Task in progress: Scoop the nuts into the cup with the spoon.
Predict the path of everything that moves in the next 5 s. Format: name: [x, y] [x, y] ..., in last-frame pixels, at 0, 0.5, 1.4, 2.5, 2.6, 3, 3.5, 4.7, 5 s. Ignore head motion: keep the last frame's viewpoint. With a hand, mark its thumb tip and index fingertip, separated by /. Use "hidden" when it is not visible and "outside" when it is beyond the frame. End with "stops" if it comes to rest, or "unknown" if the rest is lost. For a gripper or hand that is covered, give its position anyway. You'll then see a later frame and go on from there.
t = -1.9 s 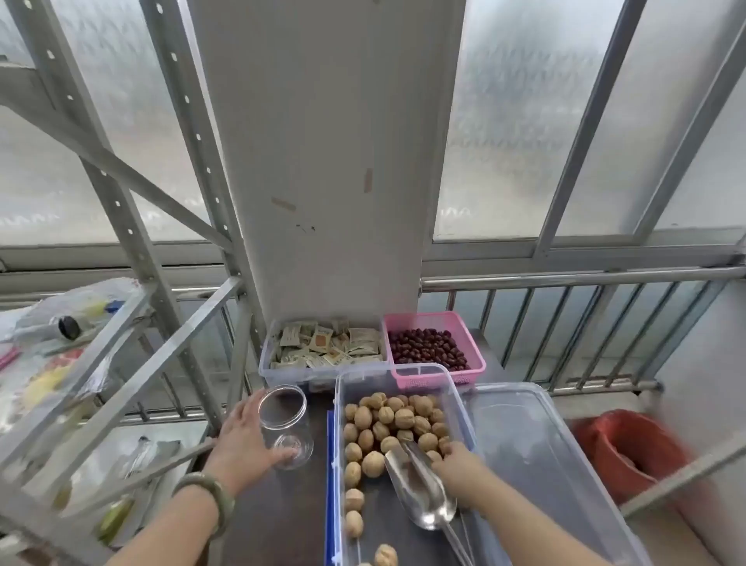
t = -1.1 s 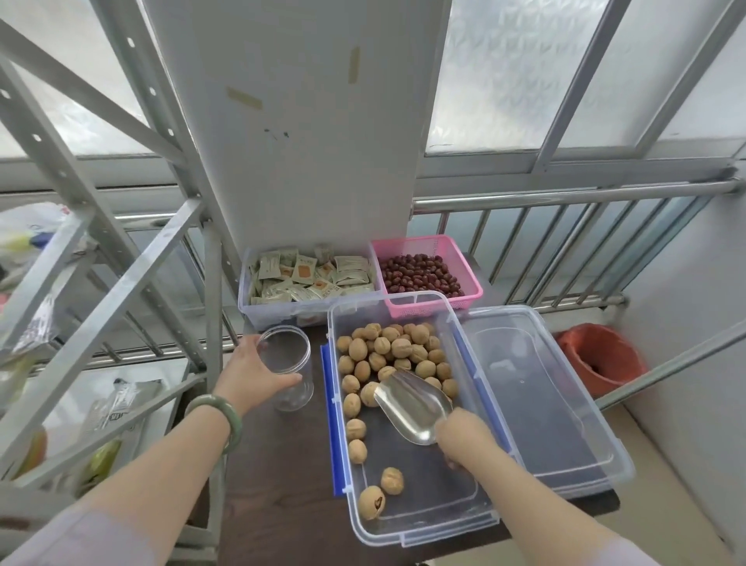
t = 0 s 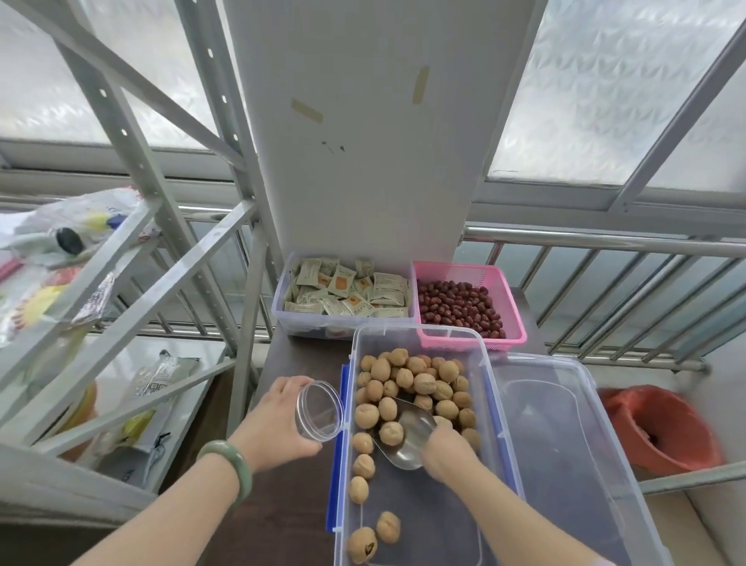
clear plastic cup: [316, 413] [314, 405] [335, 393] [329, 389] [330, 388] [330, 389] [331, 391] [329, 396] [328, 400]
metal scoop: [422, 445] [404, 421] [390, 393] [429, 445] [423, 435] [406, 407] [394, 414] [399, 391] [388, 393]
scooped walnuts: hidden [394, 413] [369, 390] hidden hidden hidden [383, 415] [390, 397] [343, 400]
left hand: [323, 441]/[315, 374] [327, 432]/[310, 367] [354, 423]/[342, 351] [345, 421]/[330, 354] [345, 419]/[331, 353] [349, 416]/[332, 353] [349, 420]/[330, 356] [348, 426]/[328, 356] [348, 432]/[332, 359]

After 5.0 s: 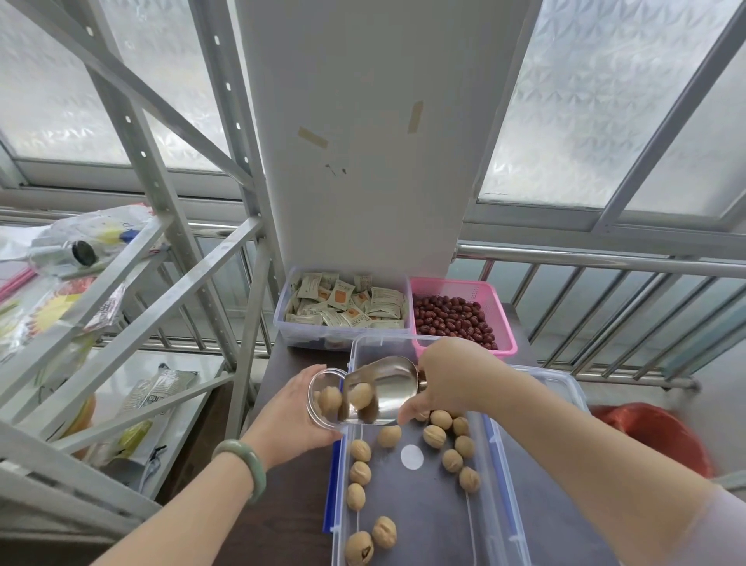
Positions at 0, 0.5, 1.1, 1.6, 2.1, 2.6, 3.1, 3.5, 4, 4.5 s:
metal scoop: [386, 391] [437, 392] [455, 430] [424, 396] [421, 400] [398, 379] [382, 383] [433, 379] [442, 425] [408, 414]
scooped walnuts: [344, 398] [321, 407] [320, 411] [322, 401] stops
left hand: [347, 432]/[332, 363] [344, 433]/[331, 369] [337, 437]/[327, 378] [344, 428]/[330, 367] [338, 431]/[324, 367] [346, 427]/[327, 362] [342, 433]/[326, 372] [338, 440]/[322, 380] [337, 439]/[322, 376] [338, 433]/[321, 372]
right hand: [395, 417]/[448, 392] [455, 409]/[490, 407] [485, 443]/[492, 460] [451, 439]/[448, 426] [438, 431]/[445, 438] [442, 386]/[457, 404] [438, 377]/[447, 389] [485, 385]/[492, 397] [476, 426]/[479, 437] [444, 421]/[454, 436]

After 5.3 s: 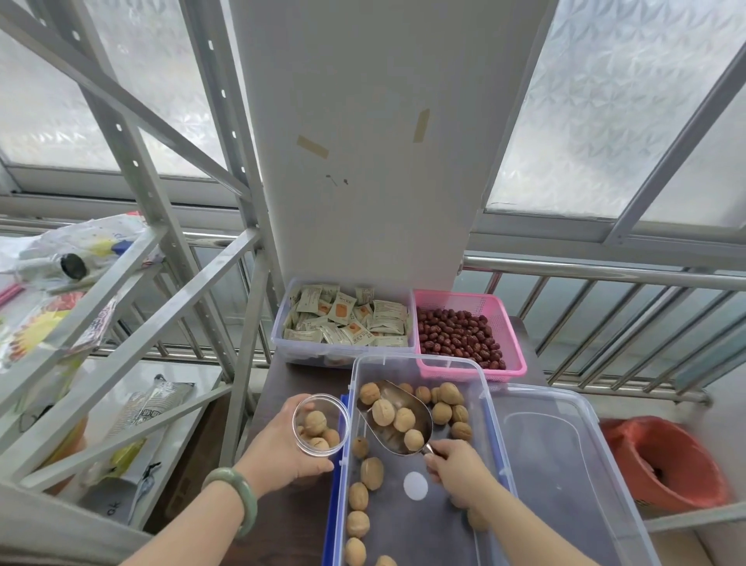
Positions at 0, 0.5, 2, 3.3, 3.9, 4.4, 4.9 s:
metal scoop: [400, 420] [388, 403] [433, 425] [402, 396] [374, 407] [390, 421] [388, 419]
left hand: [337, 470]/[320, 399] [335, 472]/[320, 401] [333, 473]/[321, 405] [335, 470]/[320, 406] [332, 474]/[314, 415] [331, 470]/[306, 405] [339, 470]/[312, 409]
right hand: [426, 456]/[419, 461] [436, 417]/[443, 435] [467, 445]/[467, 442] [446, 418]/[449, 434] [423, 406]/[430, 418] [446, 413]/[444, 417] [450, 420]/[444, 422]

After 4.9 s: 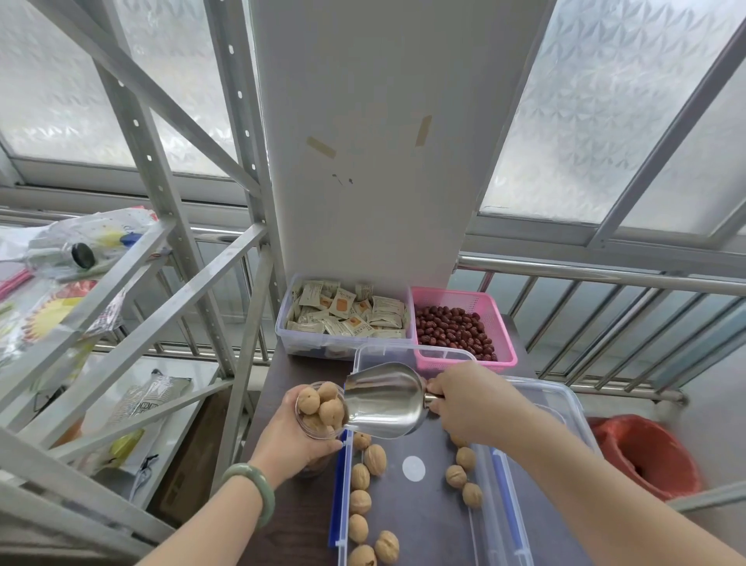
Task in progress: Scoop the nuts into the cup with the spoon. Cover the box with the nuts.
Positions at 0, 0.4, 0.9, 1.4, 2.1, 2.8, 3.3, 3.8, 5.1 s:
clear plastic cup: [319, 419] [323, 427] [312, 408] [311, 412] [305, 409] stops
metal scoop: [388, 400] [400, 399] [404, 401] [404, 425] [418, 429] stops
clear plastic box lid: [557, 473] [557, 473] [557, 473] [557, 473] [557, 473] [557, 473] [566, 489] [606, 499] [427, 469]
scooped walnuts: [319, 407] [324, 414] [311, 397] [309, 399] stops
left hand: [343, 446]/[317, 390] [345, 458]/[319, 400] [339, 434]/[310, 384] [340, 433]/[287, 371] [360, 400]/[356, 357] [567, 479]/[533, 430] [543, 496]/[497, 457] [563, 494]/[516, 464] [371, 442]/[359, 438]
right hand: [446, 393]/[441, 398] [461, 398]/[463, 408] [439, 430]/[438, 443] [439, 469]/[426, 472] [504, 420]/[495, 384] [646, 504]/[638, 475] [622, 508]/[611, 476] [635, 468]/[639, 480] [484, 434]/[504, 458]

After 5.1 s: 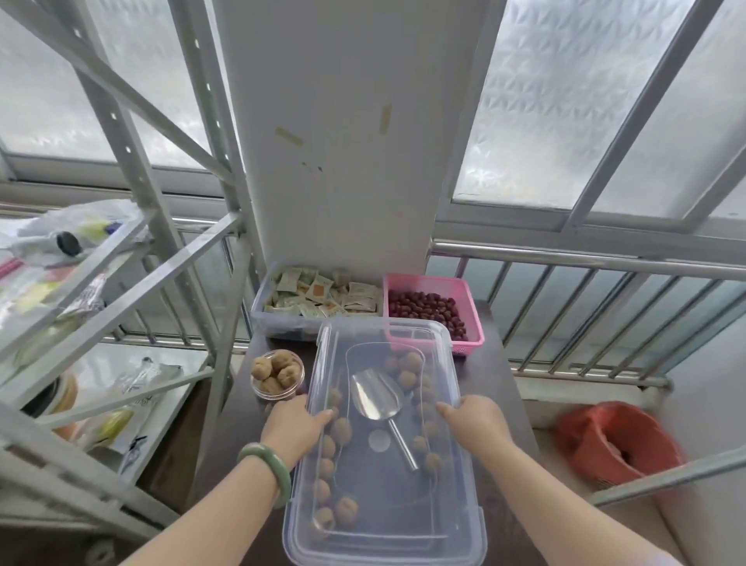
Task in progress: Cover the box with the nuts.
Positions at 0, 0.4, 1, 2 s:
clear plastic box lid: [384, 434] [383, 433] [402, 437] [402, 441]
left hand: [331, 410]/[322, 407] [332, 409]/[327, 404] [351, 414]/[344, 406] [349, 410]/[329, 422]
right hand: [442, 403]/[458, 425] [439, 406]/[455, 425] [451, 405]/[466, 415] [453, 422]/[461, 421]

